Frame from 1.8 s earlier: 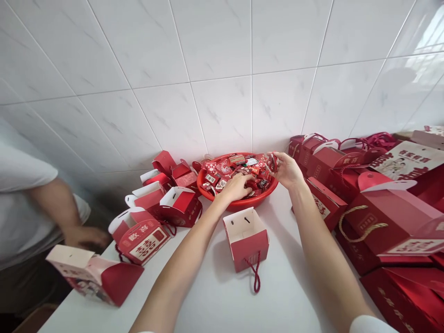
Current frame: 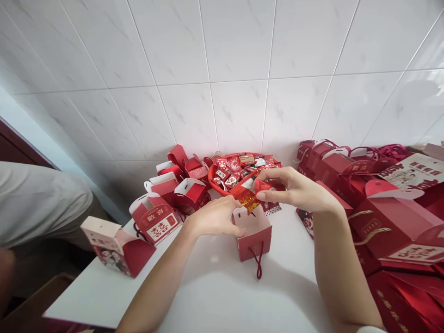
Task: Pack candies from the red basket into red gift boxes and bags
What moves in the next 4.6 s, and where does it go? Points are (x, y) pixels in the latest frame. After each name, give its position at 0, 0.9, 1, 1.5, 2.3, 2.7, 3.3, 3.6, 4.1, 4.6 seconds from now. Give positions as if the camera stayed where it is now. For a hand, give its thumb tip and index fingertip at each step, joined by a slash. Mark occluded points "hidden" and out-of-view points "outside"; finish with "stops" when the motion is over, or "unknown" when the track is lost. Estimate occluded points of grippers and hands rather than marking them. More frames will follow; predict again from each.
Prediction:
red gift box with cord handles and double-happiness label: (253, 233) (253, 235) (253, 234) (254, 234) (253, 237) (252, 235) (250, 239) (246, 238) (244, 241) (255, 248)
handful of wrapped candies: (253, 193) (252, 206) (253, 207) (248, 226) hidden hidden hidden hidden hidden hidden
left hand: (248, 234)/(246, 216) (240, 245)/(245, 212) (240, 245)/(245, 213) (242, 245)/(248, 207) (249, 256)/(258, 225) (244, 241)/(246, 221) (252, 237)/(254, 222) (250, 237)/(246, 224) (247, 238)/(245, 222) (265, 221)/(273, 192)
right hand: (256, 197)/(259, 197) (248, 210)/(250, 214) (248, 210)/(250, 213) (258, 207)/(258, 205) (265, 218)/(263, 209) (262, 214)/(257, 208) (258, 230)/(257, 232) (266, 230)/(274, 234) (265, 227)/(263, 220) (248, 220)/(262, 220)

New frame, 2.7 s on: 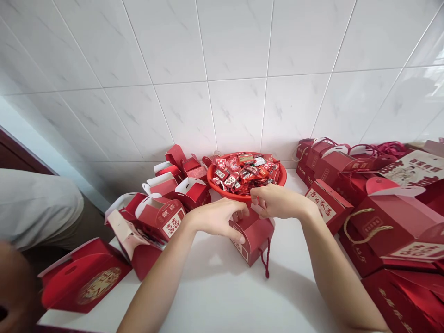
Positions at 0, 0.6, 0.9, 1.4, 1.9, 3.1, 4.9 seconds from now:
red gift box with cord handles and double-happiness label: (253, 235) (250, 239) (246, 239) (245, 242) (256, 249) outside outside
left hand: (245, 242)/(247, 222) (252, 238)/(254, 223) (251, 238)/(247, 224) (247, 239)/(245, 223) (266, 222)/(274, 192) (277, 224)/(278, 211) unknown
right hand: (263, 214)/(257, 208) (259, 231)/(258, 232) (267, 231)/(275, 234) (266, 227)/(263, 220) (249, 221)/(262, 221) outside (288, 285)/(283, 268)

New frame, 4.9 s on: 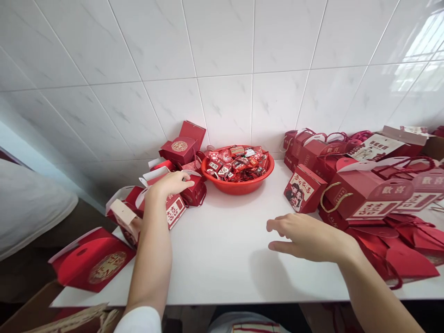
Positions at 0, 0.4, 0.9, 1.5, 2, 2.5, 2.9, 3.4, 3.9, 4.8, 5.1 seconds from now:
dark red gift box with round gold emblem: hidden (210, 202) (247, 226) (245, 225) (250, 210) (245, 209) stops
handful of wrapped candies: hidden hidden hidden hidden hidden hidden (244, 159) (257, 155) (254, 154) (262, 148) (266, 150)
right hand: (272, 244)/(269, 235) (258, 220)/(254, 210) (249, 209)/(251, 214) (260, 237)/(248, 195) (265, 202)/(260, 186) (239, 165)/(241, 156) (239, 161)/(242, 164) (259, 144)/(257, 150) (252, 150)/(254, 152) (263, 146)/(266, 147) (270, 146)/(274, 146)

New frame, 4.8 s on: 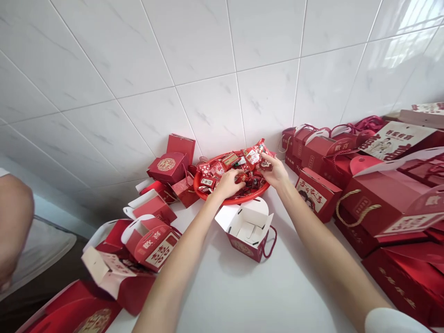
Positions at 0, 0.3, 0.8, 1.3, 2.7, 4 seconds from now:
dark red gift box with round gold emblem: (248, 229) (248, 229) (248, 229) (248, 229) (250, 240) (264, 251)
handful of wrapped candies: (258, 155) (264, 157) (260, 161) (254, 165) (245, 236) (259, 253)
left hand: (244, 183)/(245, 173) (249, 181)/(251, 177) (234, 169)/(232, 174) (231, 168)/(230, 166) (225, 248)/(230, 222) (236, 263)/(240, 241)
right hand: (259, 153)/(263, 154) (267, 153)/(271, 151) (260, 154)/(260, 153) (252, 158)/(253, 157) (227, 208)/(242, 202) (261, 257)/(261, 258)

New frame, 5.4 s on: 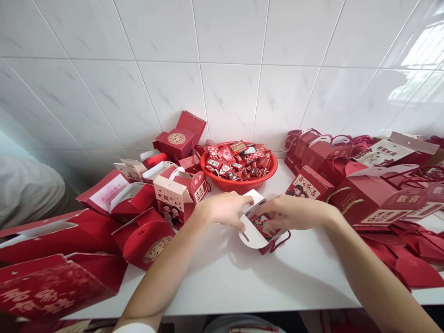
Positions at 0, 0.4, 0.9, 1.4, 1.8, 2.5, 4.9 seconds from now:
left hand: (245, 232)/(248, 213) (250, 228)/(259, 199) (261, 229)/(265, 210) (262, 224)/(262, 211) (261, 222)/(256, 207) (290, 199)/(289, 169) (262, 180)/(259, 178)

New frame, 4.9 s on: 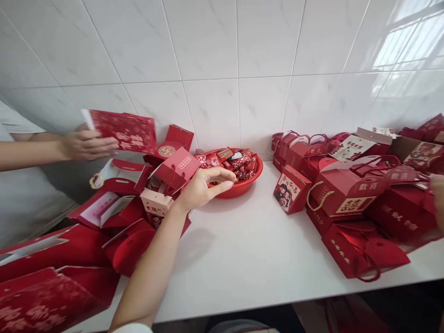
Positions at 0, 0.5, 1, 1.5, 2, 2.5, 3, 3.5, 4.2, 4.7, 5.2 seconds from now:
pinkish red gift box with cord handles: (177, 169) (175, 169) (182, 170) (188, 169) (189, 166) (186, 164) (227, 202) (226, 217) (227, 213) (219, 212) (219, 212)
left hand: (235, 183)/(236, 181) (172, 171)/(166, 157) (173, 169)/(177, 156) (190, 167)/(198, 153) (189, 167)/(187, 151) (186, 162)/(180, 145) (203, 210)/(225, 207) (209, 223)/(223, 196) (209, 222)/(216, 197) (239, 192)/(235, 203) unknown

